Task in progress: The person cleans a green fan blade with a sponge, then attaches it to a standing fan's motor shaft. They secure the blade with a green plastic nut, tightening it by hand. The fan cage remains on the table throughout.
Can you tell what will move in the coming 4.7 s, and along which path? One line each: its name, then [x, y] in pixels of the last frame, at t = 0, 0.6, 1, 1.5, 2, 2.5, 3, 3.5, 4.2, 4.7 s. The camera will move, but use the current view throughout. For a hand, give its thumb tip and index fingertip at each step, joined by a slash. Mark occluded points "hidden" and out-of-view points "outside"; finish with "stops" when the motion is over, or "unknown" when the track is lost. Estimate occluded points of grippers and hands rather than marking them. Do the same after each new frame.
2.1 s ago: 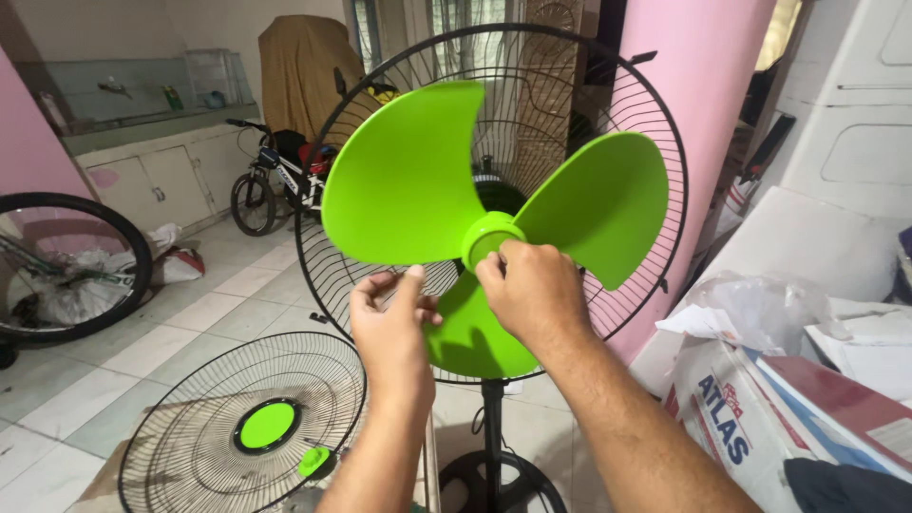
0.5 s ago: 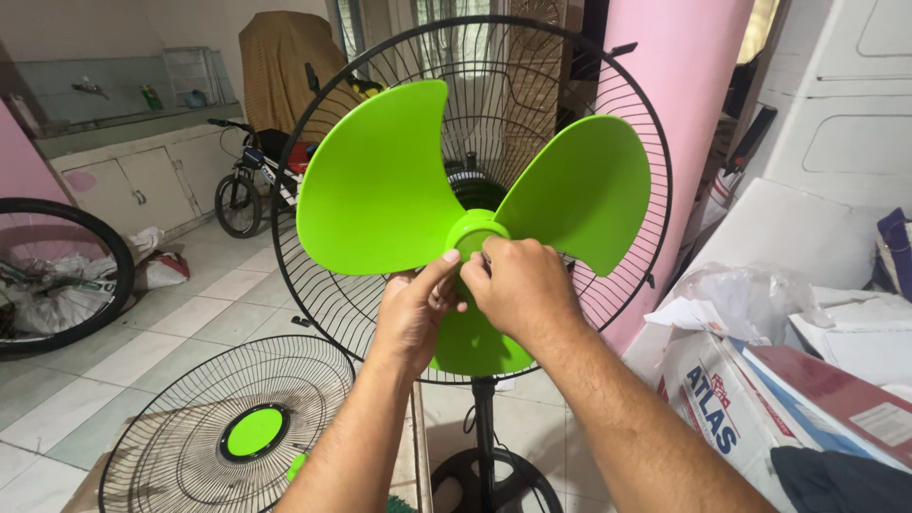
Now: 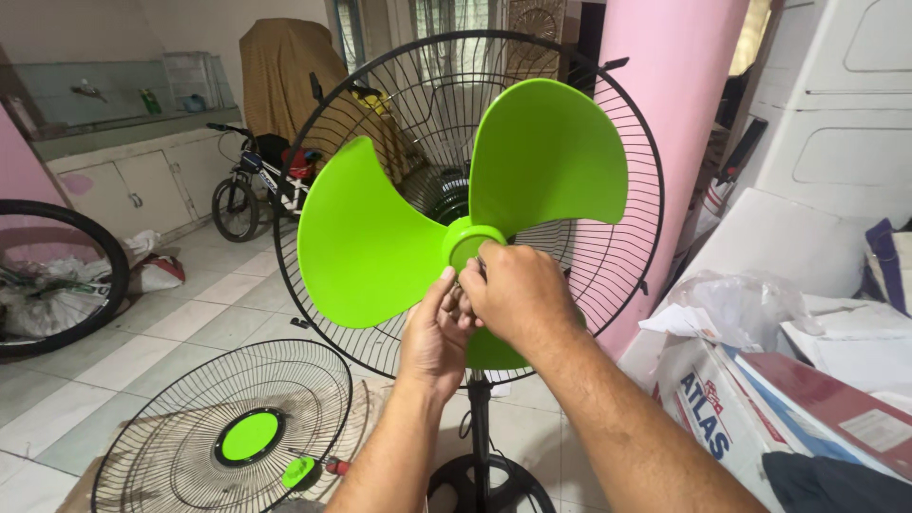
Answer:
left hand: [446, 275]/[463, 280] [434, 255]/[446, 277] [441, 258]/[449, 276] [435, 257]/[438, 282] [439, 251]/[440, 284] [443, 251]/[450, 277] [439, 261]/[443, 274] [434, 273]/[438, 287] [485, 279]/[479, 263] [477, 264]/[468, 261]
right hand: [469, 263]/[486, 272] [471, 263]/[488, 274] [471, 263]/[488, 274] [469, 267]/[486, 276] [471, 262]/[488, 276] [474, 264]/[490, 277] [470, 264]/[487, 273] [473, 257]/[488, 273] [502, 285]/[504, 255] [515, 318]/[512, 262]

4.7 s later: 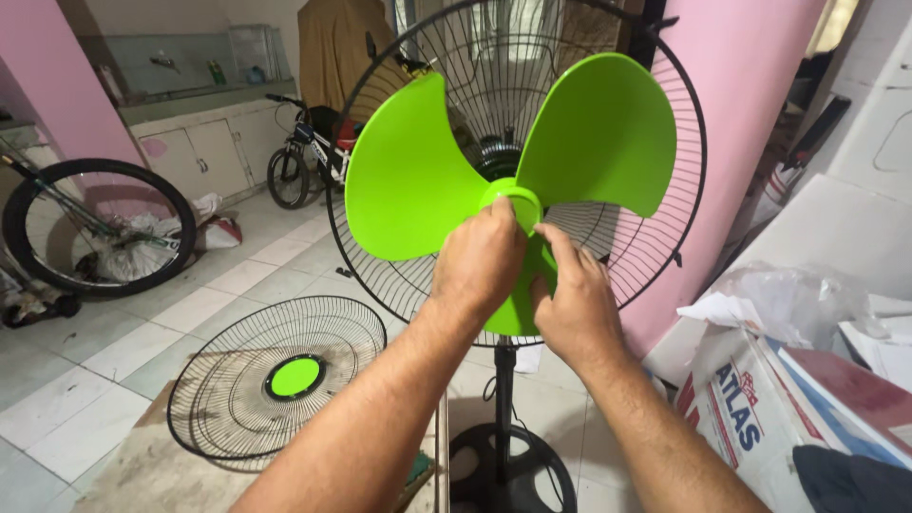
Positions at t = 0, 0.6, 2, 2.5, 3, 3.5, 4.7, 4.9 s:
left hand: [509, 227]/[501, 224] [511, 226]/[494, 221] [502, 267]/[488, 243] [492, 267]/[481, 244] [494, 257]/[483, 195] [490, 270]/[471, 213] [453, 273]/[449, 246] [433, 285]/[430, 252]
right hand: [541, 280]/[543, 226] [552, 284]/[557, 235] [530, 313]/[537, 239] [519, 292]/[536, 233] [528, 285]/[541, 227] [525, 271]/[533, 221] [491, 234]/[507, 249] [503, 253]/[517, 241]

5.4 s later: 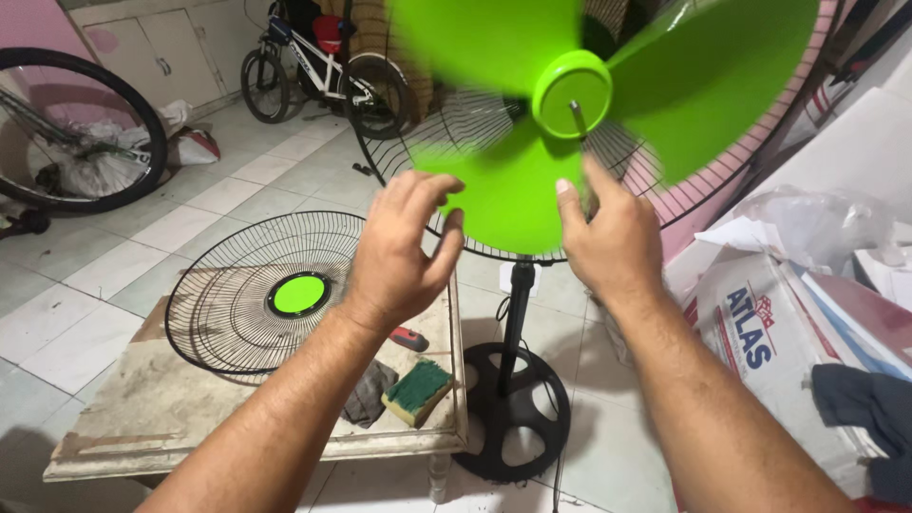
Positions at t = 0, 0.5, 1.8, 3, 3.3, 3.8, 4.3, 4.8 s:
left hand: [455, 220]/[454, 181] [488, 226]/[490, 171] [534, 223]/[538, 165] [530, 174]/[529, 106] [548, 152]/[548, 81] [553, 137]/[576, 78] [558, 138]/[576, 78] [557, 130]/[576, 64]
right hand: [571, 206]/[589, 180] [613, 186]/[646, 127] [642, 168]/[654, 128] [563, 105]/[586, 103] [571, 97]/[591, 101] [563, 121]/[584, 117] [564, 115]/[583, 116] [567, 126]/[586, 128]

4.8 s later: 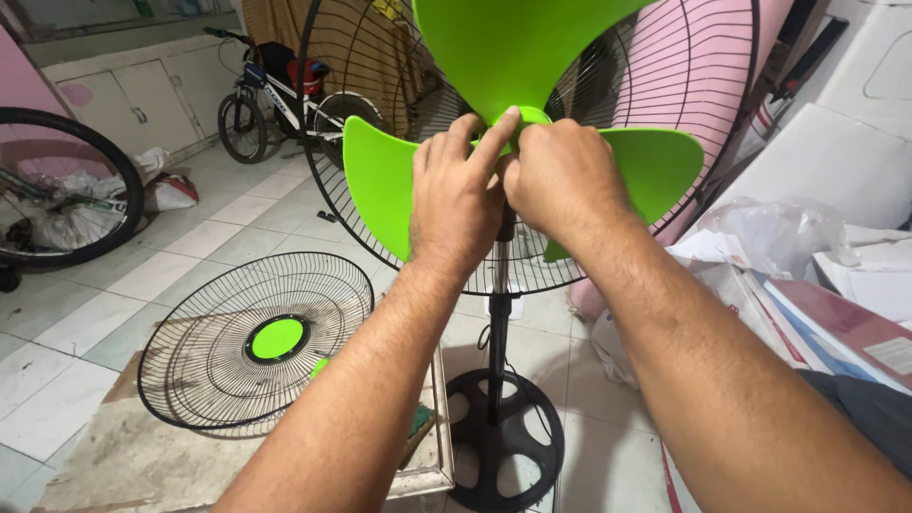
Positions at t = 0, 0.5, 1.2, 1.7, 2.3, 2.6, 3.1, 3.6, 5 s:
left hand: [505, 170]/[514, 111] [507, 163]/[513, 106] [529, 151]/[504, 167] [529, 154]/[508, 171] [535, 156]/[508, 174] [530, 149]/[504, 174] stops
right hand: [515, 165]/[534, 165] [516, 160]/[530, 165] [559, 165]/[568, 146] [560, 162]/[556, 152] [544, 162]/[554, 145] [563, 172]/[577, 144] [617, 183]/[618, 160] [619, 185]/[661, 95] [616, 239]/[622, 233]

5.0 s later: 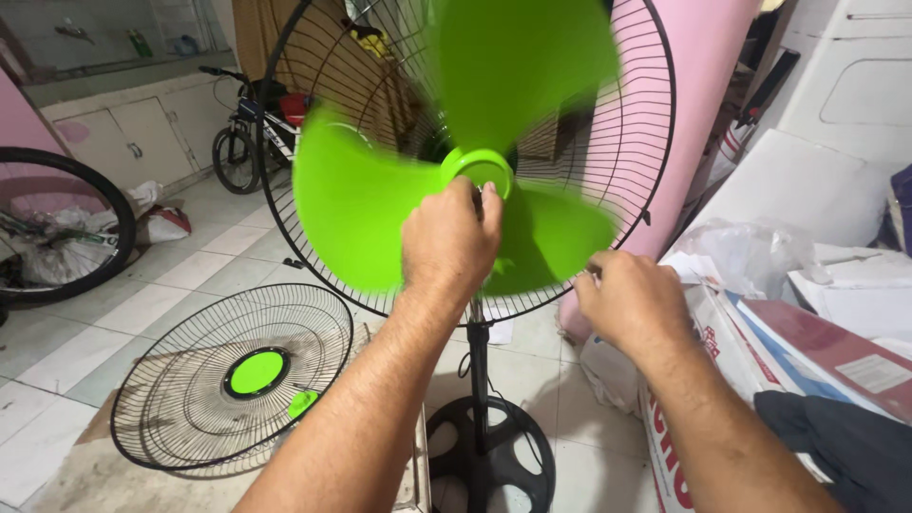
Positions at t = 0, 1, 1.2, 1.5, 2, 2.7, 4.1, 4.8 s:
black standing fan with rear cage: [445, 143] [445, 143] [491, 142] [501, 153] [450, 143] [478, 132] [458, 125] [458, 125]
left hand: [493, 190]/[471, 213] [494, 192]/[473, 216] [491, 194]/[473, 219] [485, 194]/[470, 221] [483, 191]/[465, 220] [480, 194]/[458, 219] [468, 216]/[451, 170] [376, 175]/[349, 125]
right hand: [583, 275]/[590, 268] [646, 202]/[679, 152] [647, 199]/[653, 164] [655, 203]/[640, 184] [657, 205]/[643, 187] [653, 215]/[646, 197] [574, 183]/[596, 114] [464, 228]/[485, 208]

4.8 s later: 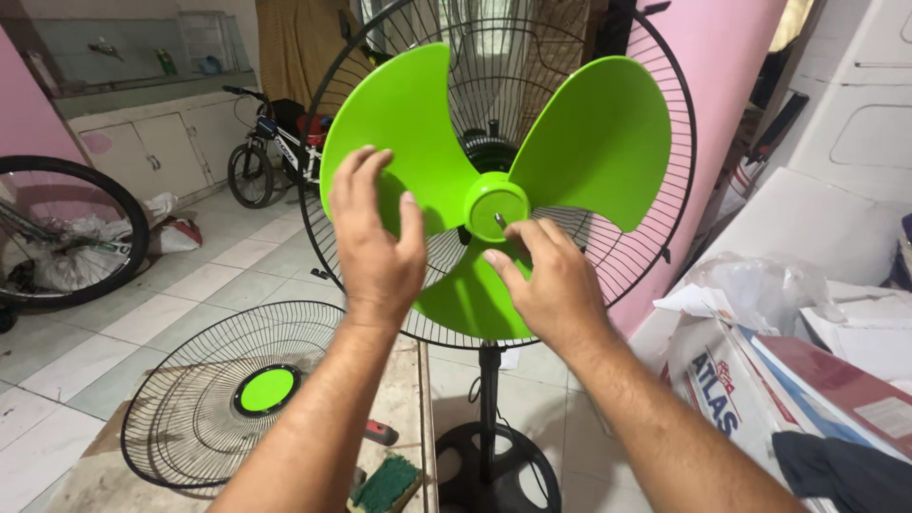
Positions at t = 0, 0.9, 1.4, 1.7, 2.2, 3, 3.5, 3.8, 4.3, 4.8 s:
green three-blade fan propeller: [496, 207] [509, 209] [507, 209] [509, 209] [505, 214] [509, 212] stops
black standing fan with rear cage: [490, 155] [510, 160] [503, 159] [480, 183] [466, 172] [475, 165] [490, 161] [478, 163] [521, 162] [514, 163]
left hand: [408, 202]/[386, 153] [317, 172]/[349, 154] [317, 174]/[344, 157] [315, 188]/[328, 158] [318, 202]/[339, 176] [321, 203]/[340, 178] [320, 205]/[343, 180] [324, 205]/[345, 179] [325, 204]/[341, 176] [355, 261]/[339, 231]
right hand: [491, 256]/[512, 237] [487, 242]/[531, 212] [488, 248]/[511, 185] [507, 249]/[502, 187] [498, 249]/[500, 190] [493, 238]/[516, 185] [492, 233]/[518, 178] [500, 236]/[517, 187] [496, 247]/[527, 181] [514, 257]/[512, 195]

